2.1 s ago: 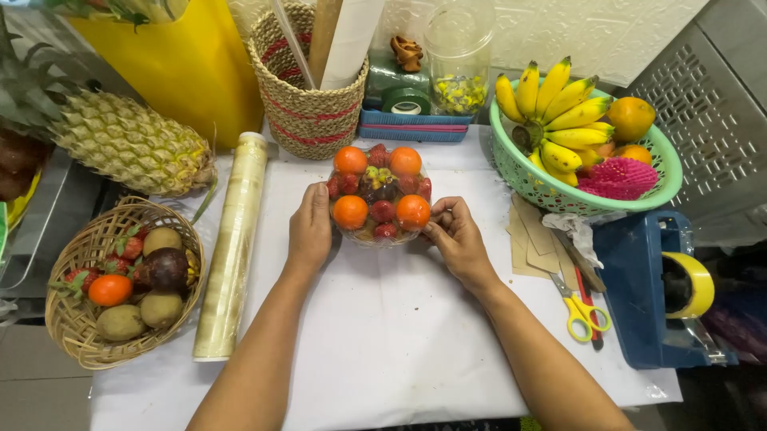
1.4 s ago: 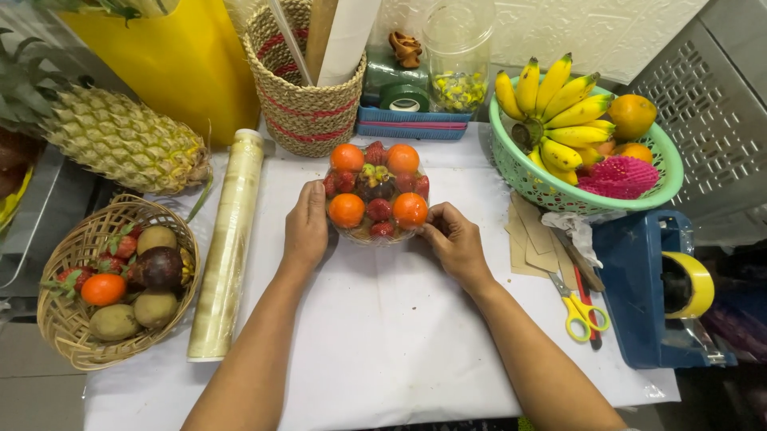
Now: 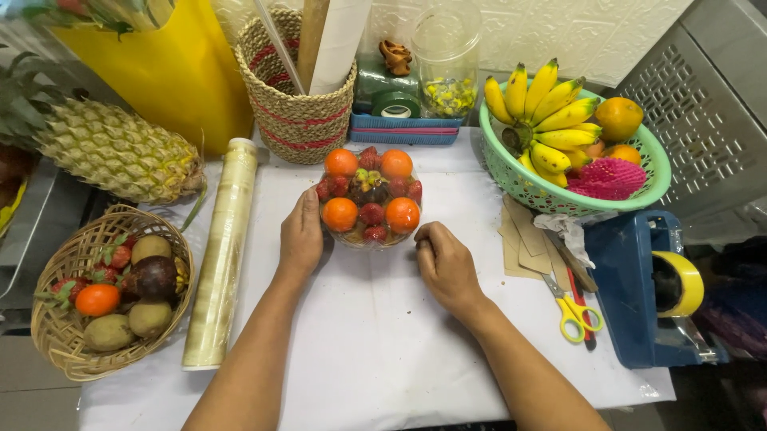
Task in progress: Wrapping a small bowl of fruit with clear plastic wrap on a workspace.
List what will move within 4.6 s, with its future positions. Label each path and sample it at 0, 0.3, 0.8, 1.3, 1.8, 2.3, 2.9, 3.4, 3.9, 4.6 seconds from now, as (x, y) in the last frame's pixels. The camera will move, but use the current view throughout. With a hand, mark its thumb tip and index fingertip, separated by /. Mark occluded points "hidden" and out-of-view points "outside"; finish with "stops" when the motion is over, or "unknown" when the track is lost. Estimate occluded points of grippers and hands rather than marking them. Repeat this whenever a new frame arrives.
left hand: (306, 188)/(327, 183) (307, 189)/(326, 183) (292, 194)/(307, 182) (315, 216)/(307, 192) (308, 212)/(305, 187) (297, 204)/(300, 182) (301, 205)/(319, 182) (302, 202)/(320, 179) stops
right hand: (427, 242)/(417, 241) (415, 245)/(407, 249) (433, 232)/(423, 230) (424, 241)/(422, 201) (423, 252)/(423, 204) (423, 250)/(414, 222) (405, 260)/(391, 255) (414, 249)/(411, 229) (414, 252)/(409, 230) (428, 243)/(427, 207)

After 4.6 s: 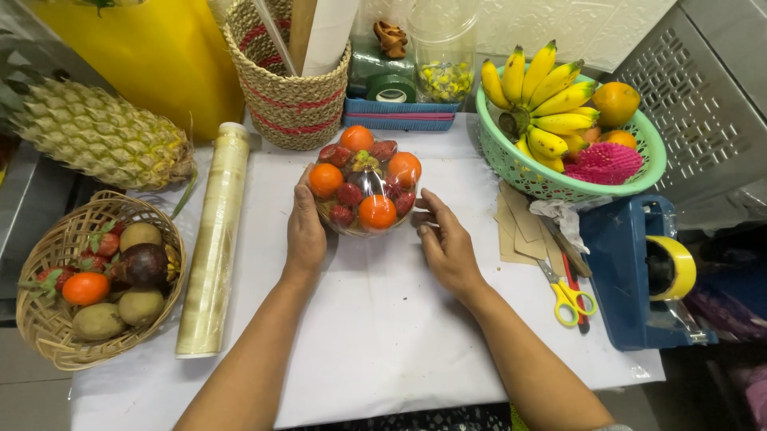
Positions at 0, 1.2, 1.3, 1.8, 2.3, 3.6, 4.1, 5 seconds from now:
left hand: (298, 185)/(316, 160) (292, 177)/(330, 153) (291, 178)/(331, 154) (293, 178)/(326, 156) stops

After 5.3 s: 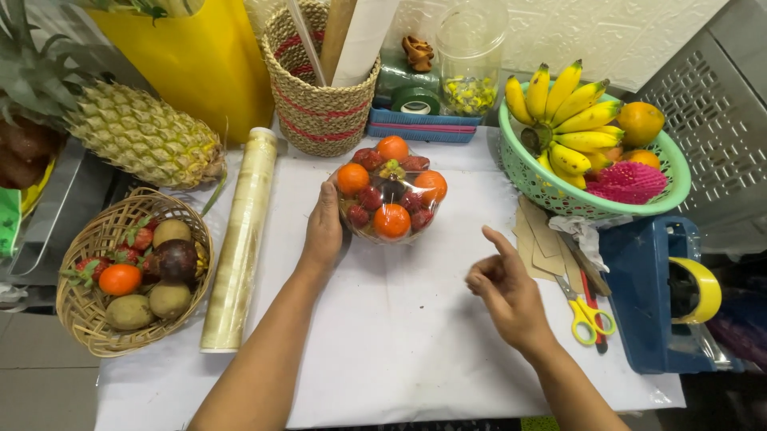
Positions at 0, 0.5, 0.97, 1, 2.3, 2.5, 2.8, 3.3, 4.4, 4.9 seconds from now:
left hand: (329, 180)/(352, 161) (329, 178)/(352, 161) (331, 176)/(355, 159) (331, 176)/(356, 158) (330, 180)/(349, 164) (330, 181)/(348, 165) (334, 187)/(348, 173) (331, 191)/(343, 176) (338, 190)/(350, 174) (338, 190)/(350, 175)
right hand: (476, 278)/(487, 234) (424, 246)/(442, 217) (422, 236)/(442, 216) (422, 236)/(442, 216) (435, 229)/(451, 197) (435, 248)/(431, 230) (419, 257)/(424, 227) (451, 242)/(448, 214) (724, 346)/(716, 346) (726, 348)/(730, 352)

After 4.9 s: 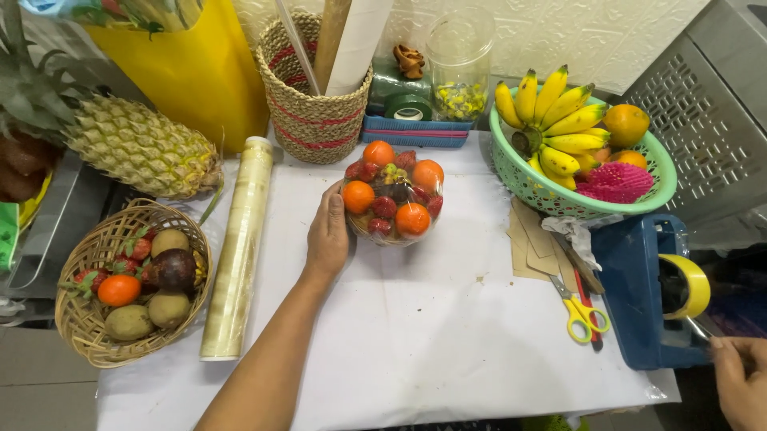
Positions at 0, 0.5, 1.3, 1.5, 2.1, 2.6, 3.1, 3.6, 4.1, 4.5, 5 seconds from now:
right hand: (717, 340)/(721, 344) (714, 359)/(713, 367) (706, 361)/(703, 369) (710, 356)/(705, 357) (707, 364)/(704, 370) (719, 363)/(709, 353) (474, 257)/(470, 236) (433, 238)/(445, 209) (427, 234)/(442, 202) (428, 233)/(444, 197) (425, 229)/(463, 172)

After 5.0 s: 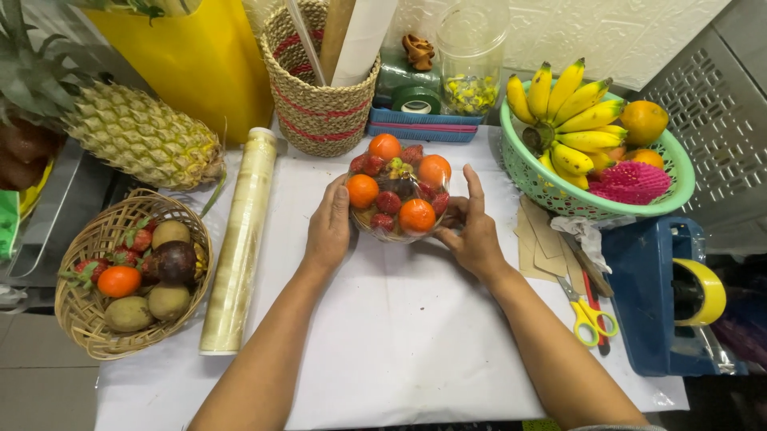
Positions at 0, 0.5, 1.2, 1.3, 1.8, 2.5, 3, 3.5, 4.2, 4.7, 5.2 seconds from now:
right hand: (430, 228)/(471, 169) (422, 235)/(459, 170) (424, 241)/(462, 176) (428, 238)/(463, 176) (513, 240)/(517, 219) (723, 345)/(728, 346) (724, 343)/(730, 344) (726, 367)/(727, 366) (719, 370)/(721, 376) stops

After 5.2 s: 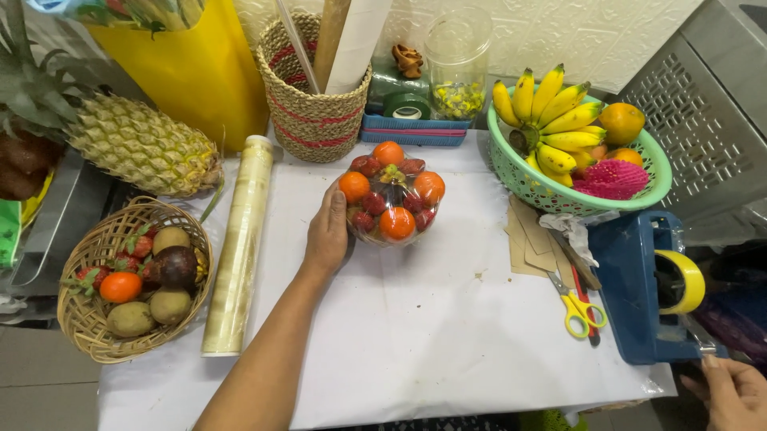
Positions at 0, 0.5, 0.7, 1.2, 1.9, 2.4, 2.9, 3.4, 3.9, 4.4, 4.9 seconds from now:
right hand: (707, 354)/(707, 362) (703, 364)/(708, 371) (705, 367)/(701, 369) (567, 295)/(564, 280) (427, 243)/(439, 226) (423, 239)/(436, 226) (429, 245)/(443, 234) (423, 239)/(437, 229) (421, 239)/(435, 229) (421, 235)/(440, 211) (412, 234)/(441, 176)

